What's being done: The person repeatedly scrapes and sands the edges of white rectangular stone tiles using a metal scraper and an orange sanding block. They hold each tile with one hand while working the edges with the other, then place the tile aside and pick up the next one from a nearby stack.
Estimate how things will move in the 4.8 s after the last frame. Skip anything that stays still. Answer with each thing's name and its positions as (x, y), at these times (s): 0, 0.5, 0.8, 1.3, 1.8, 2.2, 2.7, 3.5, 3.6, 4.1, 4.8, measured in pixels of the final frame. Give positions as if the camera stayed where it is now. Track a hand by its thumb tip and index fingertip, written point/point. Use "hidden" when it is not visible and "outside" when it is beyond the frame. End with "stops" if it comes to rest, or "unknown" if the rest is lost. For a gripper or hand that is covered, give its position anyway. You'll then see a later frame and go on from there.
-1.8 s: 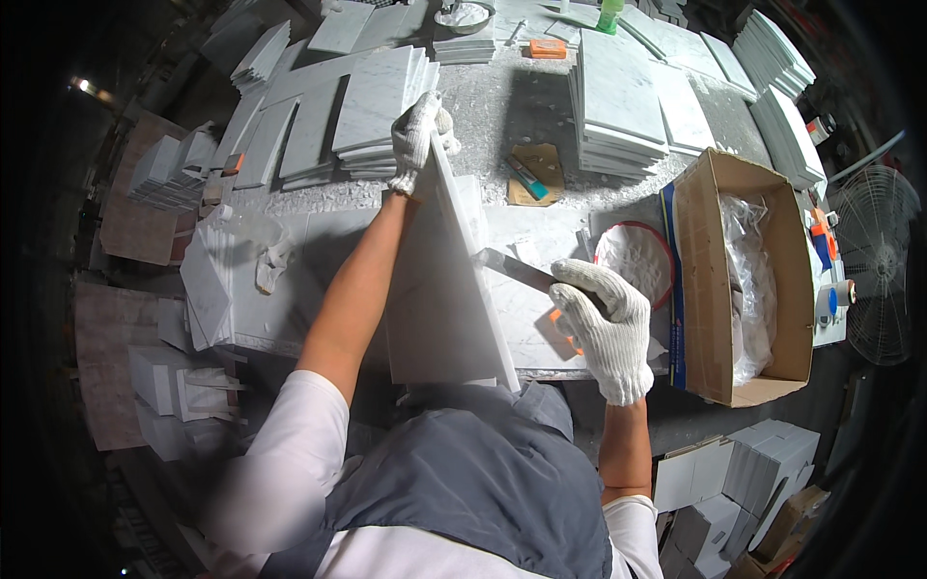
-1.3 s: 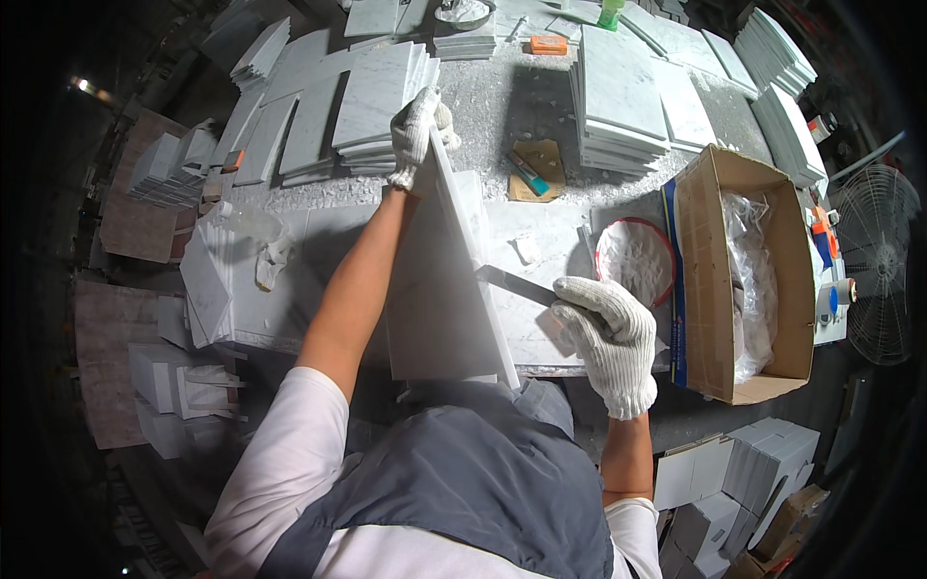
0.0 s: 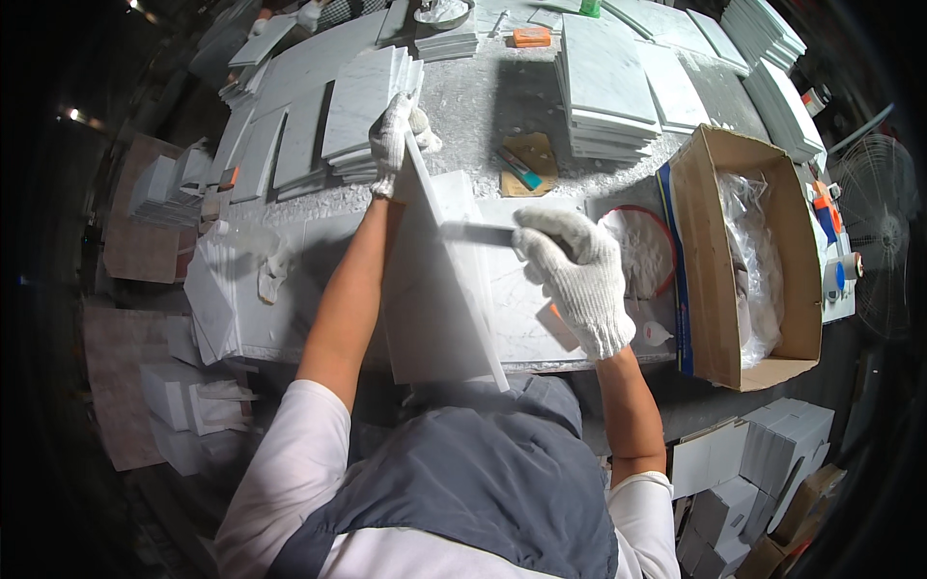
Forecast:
white marble tile: (439, 282) (435, 281) (431, 281) (413, 286) (411, 287) (417, 284) (434, 284) (414, 307) (408, 307) (380, 245) (527, 253)
metal scraper: (492, 236) (628, 239) (640, 272) (637, 276) (633, 285) stops
left hand: (402, 98)/(410, 110) (390, 100)/(403, 118) (379, 104)/(387, 133) (334, 133)/(344, 169) (329, 138)/(341, 171) (341, 127)/(349, 162) (397, 98)/(397, 126) (417, 412)/(409, 351) (452, 409)/(441, 375) (269, 253)/(262, 236) (480, 249)/(506, 252)
right hand: (517, 239)/(515, 220) (638, 245)/(643, 224) (640, 270)/(644, 263) (640, 281)/(651, 266) (534, 334)/(535, 313) (464, 374)/(471, 316) (456, 245)/(411, 212) (389, 254)/(376, 237) (384, 248)/(375, 243) (451, 174)/(446, 168) (578, 263)/(584, 273)

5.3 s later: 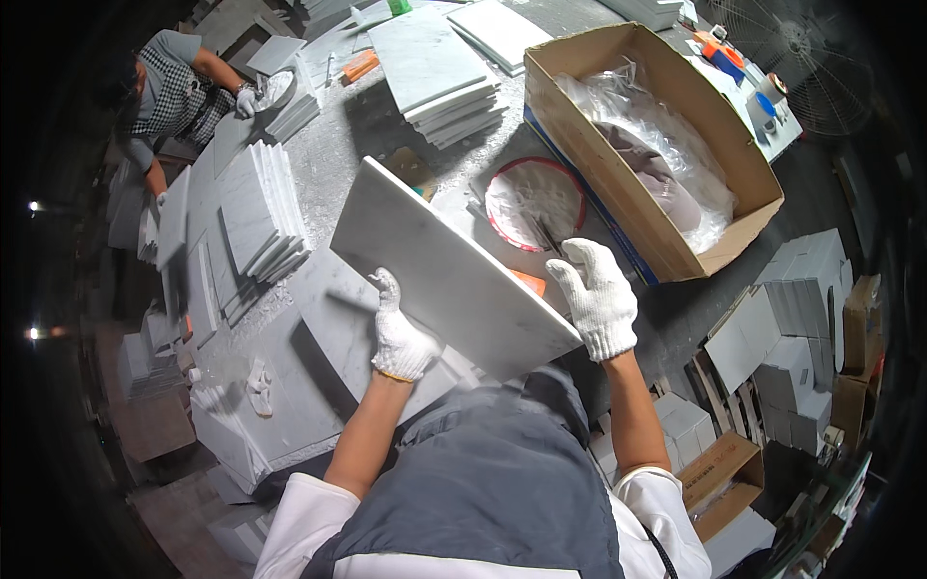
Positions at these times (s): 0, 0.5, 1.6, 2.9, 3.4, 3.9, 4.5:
white marble tile: (446, 275) (449, 274) (454, 259) (455, 259) (471, 239) (491, 240) (488, 245)
metal scraper: (550, 239) (546, 234) (550, 227) (553, 225) (546, 198) (534, 202) (525, 204)
left hand: (379, 269)/(427, 257) (381, 268)/(425, 260) (391, 243)/(430, 238) (395, 246)/(428, 244) (409, 234)/(445, 227) (437, 226)/(464, 222) (437, 232)/(467, 224)
right hand: (553, 265)/(573, 244) (545, 261)/(552, 242) (557, 240)/(564, 226) (547, 221)/(551, 213) (568, 214)/(570, 205) (553, 216)/(556, 208) (541, 215)/(545, 207)

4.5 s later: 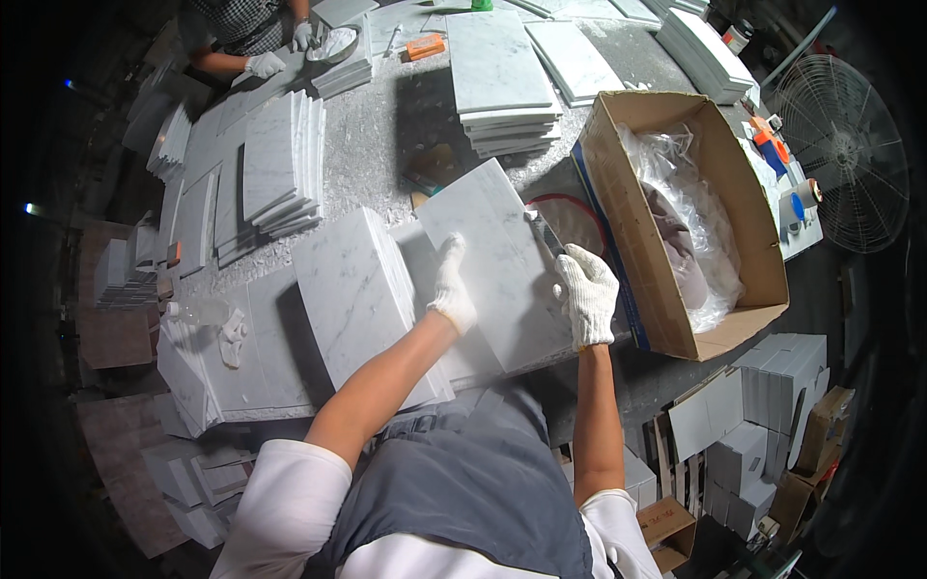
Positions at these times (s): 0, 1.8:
metal scraper: (550, 240) (558, 258)

